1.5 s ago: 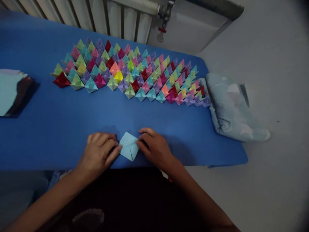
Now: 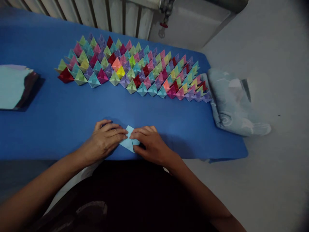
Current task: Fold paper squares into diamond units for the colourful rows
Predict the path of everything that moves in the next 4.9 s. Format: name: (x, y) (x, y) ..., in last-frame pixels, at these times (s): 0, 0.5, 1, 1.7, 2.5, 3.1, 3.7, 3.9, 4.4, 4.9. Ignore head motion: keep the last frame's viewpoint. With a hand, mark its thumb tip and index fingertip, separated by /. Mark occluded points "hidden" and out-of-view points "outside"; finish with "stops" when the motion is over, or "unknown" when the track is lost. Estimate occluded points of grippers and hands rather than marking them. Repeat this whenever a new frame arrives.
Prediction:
left hand: (121, 138)/(127, 138) (118, 140)/(125, 140) (123, 141)/(124, 140) (125, 136)/(121, 137) (121, 136)/(123, 135) (118, 145)/(129, 139) (109, 150)/(122, 142) (110, 151)/(122, 143) (123, 136)/(131, 134) (127, 135)/(135, 130)
right hand: (135, 145)/(129, 140) (132, 140)/(128, 140) (130, 138)/(130, 138) (130, 135)/(132, 138) (132, 135)/(126, 131) (132, 132)/(127, 126) (134, 145)/(129, 138) (133, 145)/(129, 137) (143, 139)/(138, 134) (150, 138)/(144, 137)

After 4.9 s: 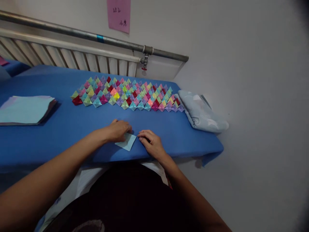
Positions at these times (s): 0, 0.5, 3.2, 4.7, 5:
light blue folded paper: (127, 141) (122, 136) (145, 132) (153, 152) (130, 137)
left hand: (123, 138)/(129, 135) (122, 138)/(115, 134) unknown
right hand: (141, 137)/(136, 137) (142, 137)/(138, 136) (144, 134)/(141, 135) (156, 150)/(159, 158) (134, 138)/(132, 137)

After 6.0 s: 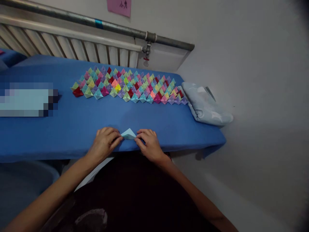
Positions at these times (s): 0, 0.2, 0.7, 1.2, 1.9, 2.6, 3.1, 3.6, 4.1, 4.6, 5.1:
left hand: (122, 137)/(121, 138) (122, 134)/(120, 137) (124, 133)/(119, 136) (124, 132)/(119, 135) (120, 140)/(131, 137) (118, 145)/(131, 139) unknown
right hand: (135, 138)/(135, 140) (135, 136)/(136, 139) (136, 136)/(138, 140) (136, 136)/(137, 138) (138, 136)/(132, 134) (137, 135)/(129, 130) (157, 133)/(151, 130) (159, 136)/(153, 135) stops

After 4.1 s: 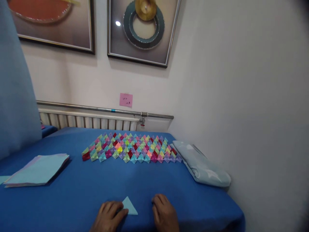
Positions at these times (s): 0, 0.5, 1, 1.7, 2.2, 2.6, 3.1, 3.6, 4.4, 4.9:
left hand: (126, 223)/(128, 208) (118, 213)/(128, 208) (118, 213)/(128, 208) (116, 214)/(127, 209) (115, 214)/(126, 210) (116, 220)/(126, 210) (111, 225)/(125, 213) (111, 222)/(120, 211) (121, 209)/(122, 205) (121, 211)/(122, 206)
right hand: (158, 203)/(151, 203) (158, 202)/(151, 202) (157, 202)/(151, 202) (157, 204)/(151, 203) (127, 213)/(124, 205) (126, 209)/(123, 200) (128, 206)/(124, 199) (128, 207)/(123, 199) (132, 209)/(129, 197) (131, 209)/(127, 197)

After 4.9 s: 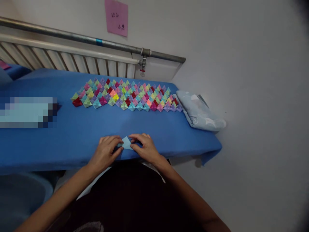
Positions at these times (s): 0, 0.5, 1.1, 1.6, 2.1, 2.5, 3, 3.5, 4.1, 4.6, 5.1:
light blue folded paper: (126, 143) (126, 143) (128, 145) (129, 141) (131, 145) (129, 143) (131, 144) (126, 145) (126, 147) (126, 151) (122, 149)
left hand: (122, 146)/(123, 143) (123, 148)/(123, 143) (125, 148)/(128, 140) (127, 144)/(127, 138) (128, 150)/(132, 143) (126, 147)/(127, 138) (127, 148)/(127, 146) (128, 149)/(129, 137) (128, 148)/(126, 139) (126, 148)/(124, 144) (125, 146)/(122, 144)
right hand: (131, 145)/(127, 137) (131, 144)/(127, 138) (132, 140)/(127, 135) (134, 137)/(133, 132) (132, 149)/(131, 139) (133, 144)/(133, 142) (133, 144)/(131, 139) (129, 145)/(130, 131) (129, 141)/(130, 140) (129, 142)/(130, 141) (129, 142)/(131, 144)

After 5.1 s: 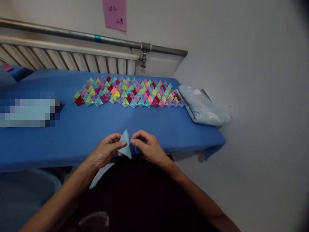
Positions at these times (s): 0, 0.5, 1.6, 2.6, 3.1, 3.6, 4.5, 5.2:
light blue folded paper: (125, 145) (125, 149) (134, 134) (132, 129) (131, 128) (132, 131) stops
left hand: (128, 142)/(125, 140) (127, 145)/(125, 143) (132, 146)/(130, 147) (129, 132)/(129, 133) (128, 131)/(129, 132) stops
right hand: (132, 139)/(134, 140) (128, 143)/(130, 144) (138, 133)/(139, 136) (134, 131)/(134, 134) (133, 130)/(133, 131) (135, 131)/(135, 131) (136, 130)/(132, 129) (137, 132)/(131, 130)

